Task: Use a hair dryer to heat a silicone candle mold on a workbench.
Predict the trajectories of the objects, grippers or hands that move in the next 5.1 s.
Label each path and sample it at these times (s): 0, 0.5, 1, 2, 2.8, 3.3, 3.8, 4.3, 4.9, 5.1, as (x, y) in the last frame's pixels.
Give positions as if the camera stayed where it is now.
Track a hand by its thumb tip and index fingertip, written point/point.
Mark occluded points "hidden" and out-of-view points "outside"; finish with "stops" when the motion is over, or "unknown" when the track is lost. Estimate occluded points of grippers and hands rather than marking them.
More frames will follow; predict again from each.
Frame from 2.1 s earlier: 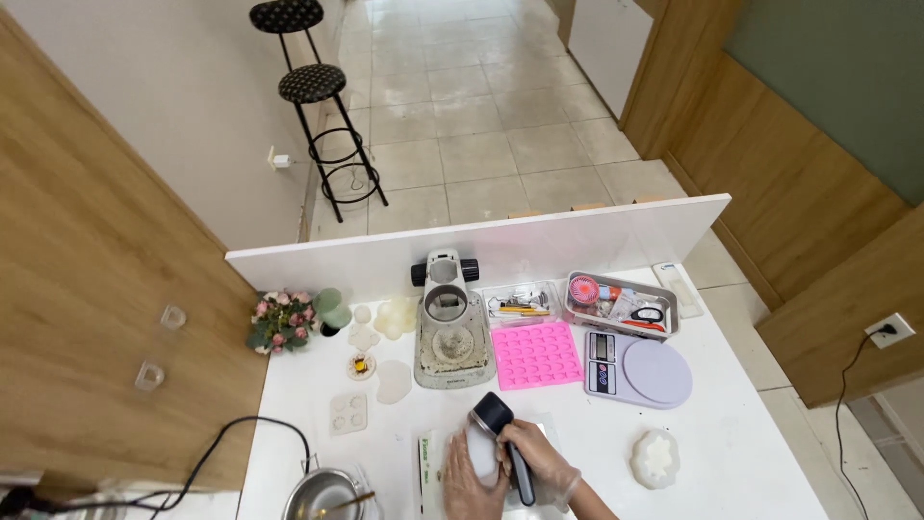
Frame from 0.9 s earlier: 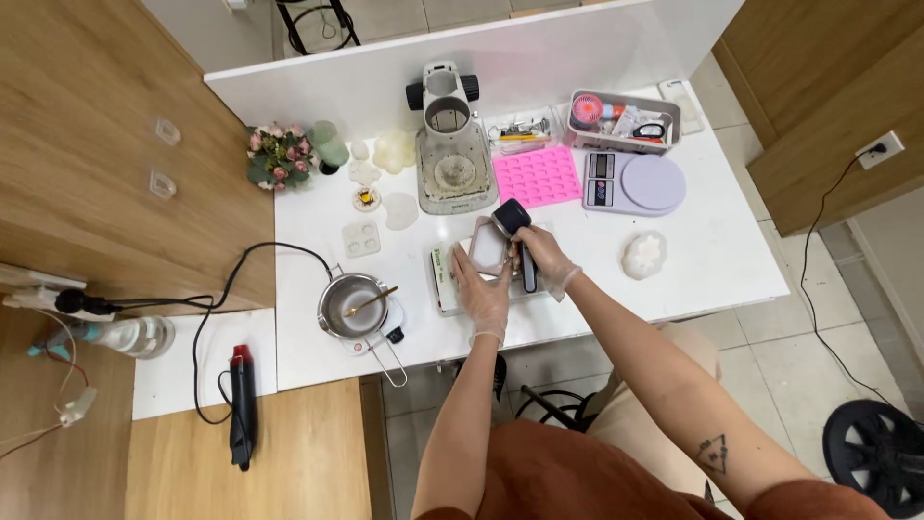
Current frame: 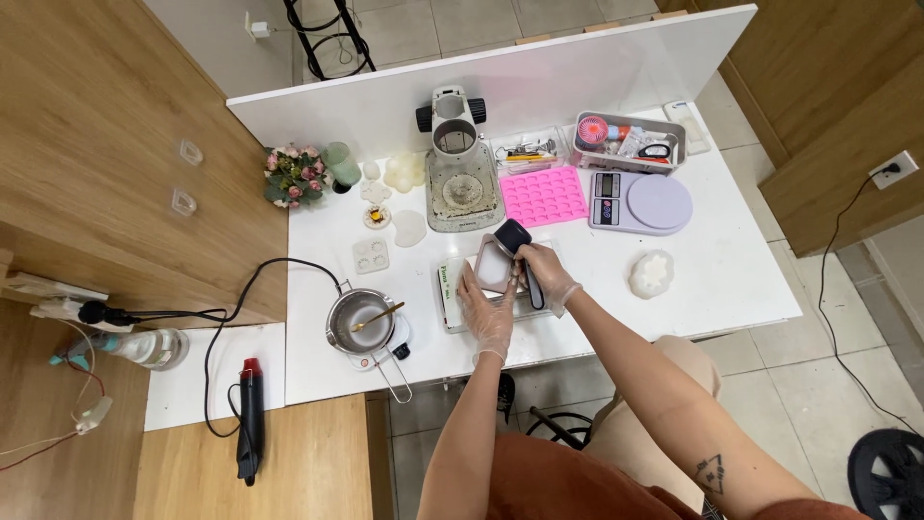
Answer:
left hand: (516, 283)/(464, 262) (515, 281)/(462, 262) (515, 281)/(462, 262) (514, 281)/(460, 262) (504, 319)/(502, 300) (524, 331)/(520, 300) (491, 352)/(493, 320) (506, 259)/(500, 251) (515, 293)/(460, 259) (516, 292)/(470, 255)

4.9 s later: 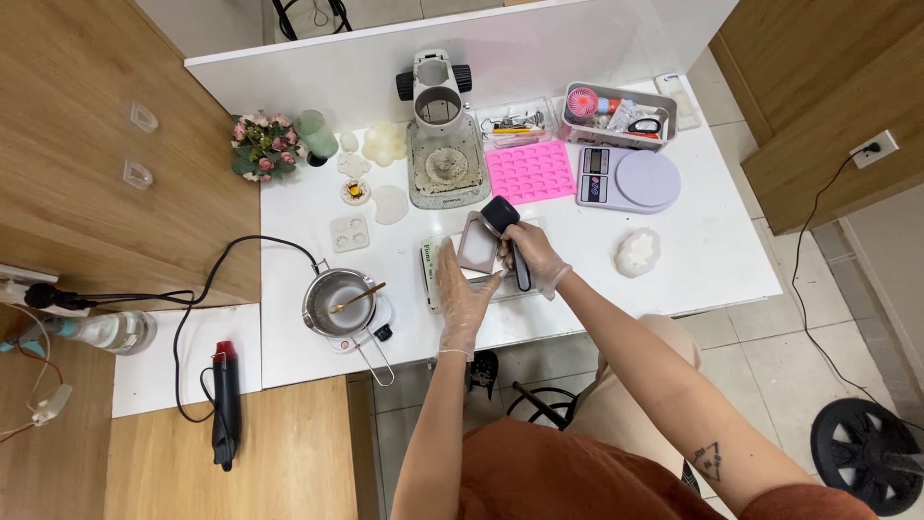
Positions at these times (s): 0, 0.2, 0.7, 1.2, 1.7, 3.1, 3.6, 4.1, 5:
black handheld dryer: (502, 218) (504, 215) (497, 223) (516, 201) (521, 201) (514, 201) (487, 219) (476, 206) (477, 191)
right hand: (507, 229)/(503, 240) (506, 229)/(504, 240) (506, 230)/(503, 240) (512, 222)/(506, 226) (513, 226)/(509, 230) (514, 224)/(511, 215) (492, 234)/(505, 221) (484, 225)/(498, 215) (481, 212)/(499, 202)

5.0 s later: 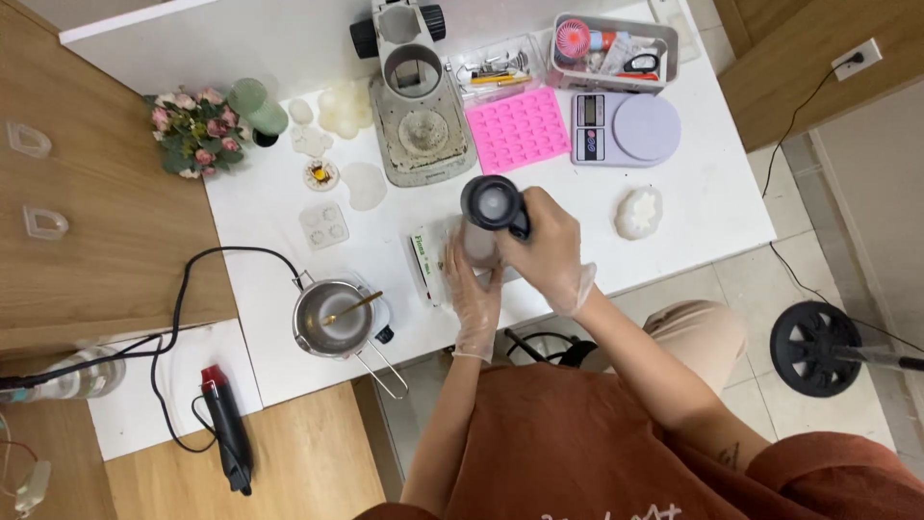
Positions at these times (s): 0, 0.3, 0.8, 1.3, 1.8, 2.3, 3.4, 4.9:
black handheld dryer: (495, 205) (489, 207) (531, 220) (507, 218) (503, 210) (507, 218) (517, 221) (552, 229)
rectangular silicone candle mold: (478, 241) (478, 243) (481, 241) (481, 242) (483, 243) (481, 242) (483, 240) (503, 248)
left hand: (504, 270)/(459, 239) (503, 263)/(457, 230) (505, 267)/(459, 235) (508, 266)/(462, 235) (513, 262)/(457, 235) (503, 257)/(458, 234) (511, 259)/(455, 226) (509, 272)/(486, 237)
right hand: (502, 230)/(522, 217) (499, 224)/(518, 207) (527, 235)/(537, 217) (522, 238)/(525, 221) (511, 232)/(501, 222) (513, 248)/(506, 229) (514, 261)/(516, 243) (539, 258)/(539, 245)

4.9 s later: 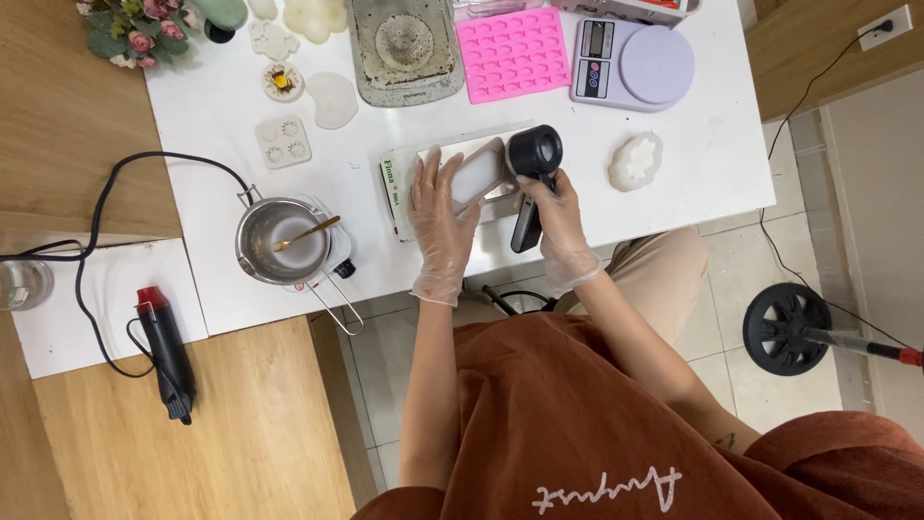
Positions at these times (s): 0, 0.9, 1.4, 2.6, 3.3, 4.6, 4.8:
black handheld dryer: (536, 157) (533, 165) (541, 156) (545, 156) (530, 180) (535, 174) (535, 174)
rectangular silicone candle mold: (478, 173) (473, 187) (496, 190) (496, 188) (488, 202) (490, 208) (490, 212)
left hand: (483, 204)/(458, 158) (464, 199)/(433, 177) (490, 211)/(476, 192) (473, 191)/(482, 188) (464, 175)/(456, 183) stops
right hand: (518, 190)/(520, 177) (534, 187)/(528, 181) (544, 178)/(535, 172) (522, 193)/(533, 169) (515, 209)/(520, 172) (519, 201)/(525, 178) (520, 200)/(527, 177)

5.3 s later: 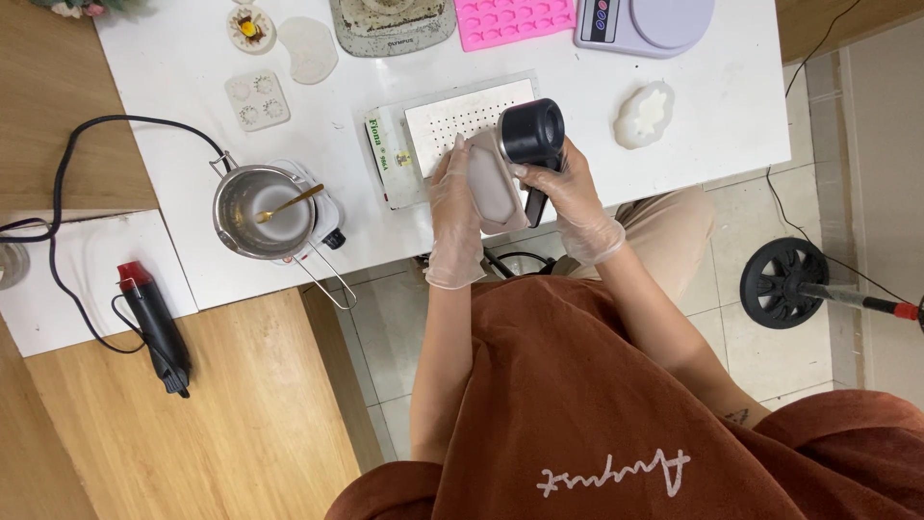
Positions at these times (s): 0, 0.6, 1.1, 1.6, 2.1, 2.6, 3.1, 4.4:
black handheld dryer: (533, 137) (534, 136) (521, 138) (517, 141) (518, 138) (514, 143) (494, 118) (489, 99)
rectangular silicone candle mold: (491, 185) (481, 170) (487, 173) (486, 182) (485, 183) (467, 158) (458, 128) (456, 123)
left hand: (462, 140)/(461, 148) (444, 140)/(451, 143) (453, 143)/(459, 137) (480, 152)/(474, 137) (479, 155)/(473, 143) (453, 128)/(448, 125) (452, 95)/(443, 86) (461, 116)/(453, 89)
right hand: (516, 169)/(523, 140) (516, 168)/(524, 140) (515, 156)/(514, 143) (512, 163)/(513, 138) (513, 160)/(514, 137) (511, 162)/(511, 142) (496, 130)/(491, 131) (491, 102)/(485, 118)

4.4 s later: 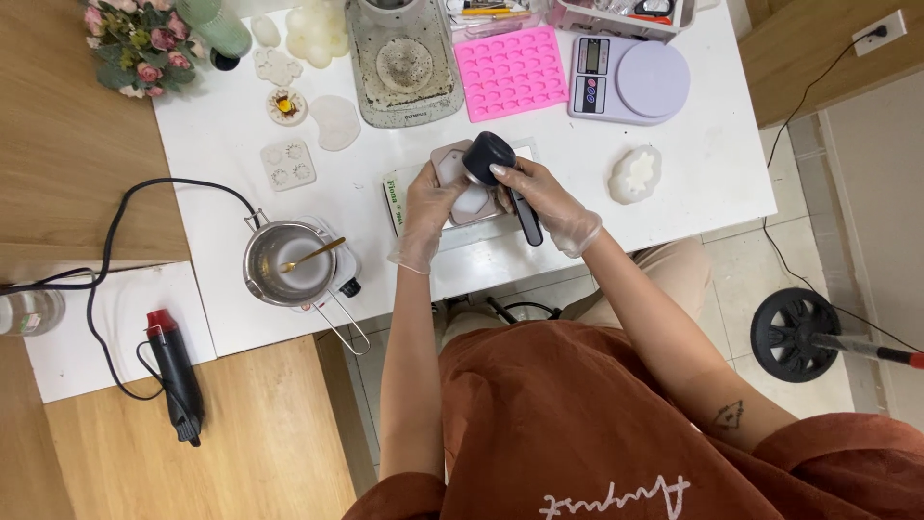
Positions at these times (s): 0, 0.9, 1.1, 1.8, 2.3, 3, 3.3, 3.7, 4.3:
left hand: (468, 177)/(461, 155) (470, 180)/(462, 155) (468, 175)/(462, 156) (422, 176)/(417, 175) (469, 205)/(444, 171) (480, 211)/(437, 169) (486, 208)/(430, 168) (488, 208)/(432, 175) (494, 203)/(434, 160)

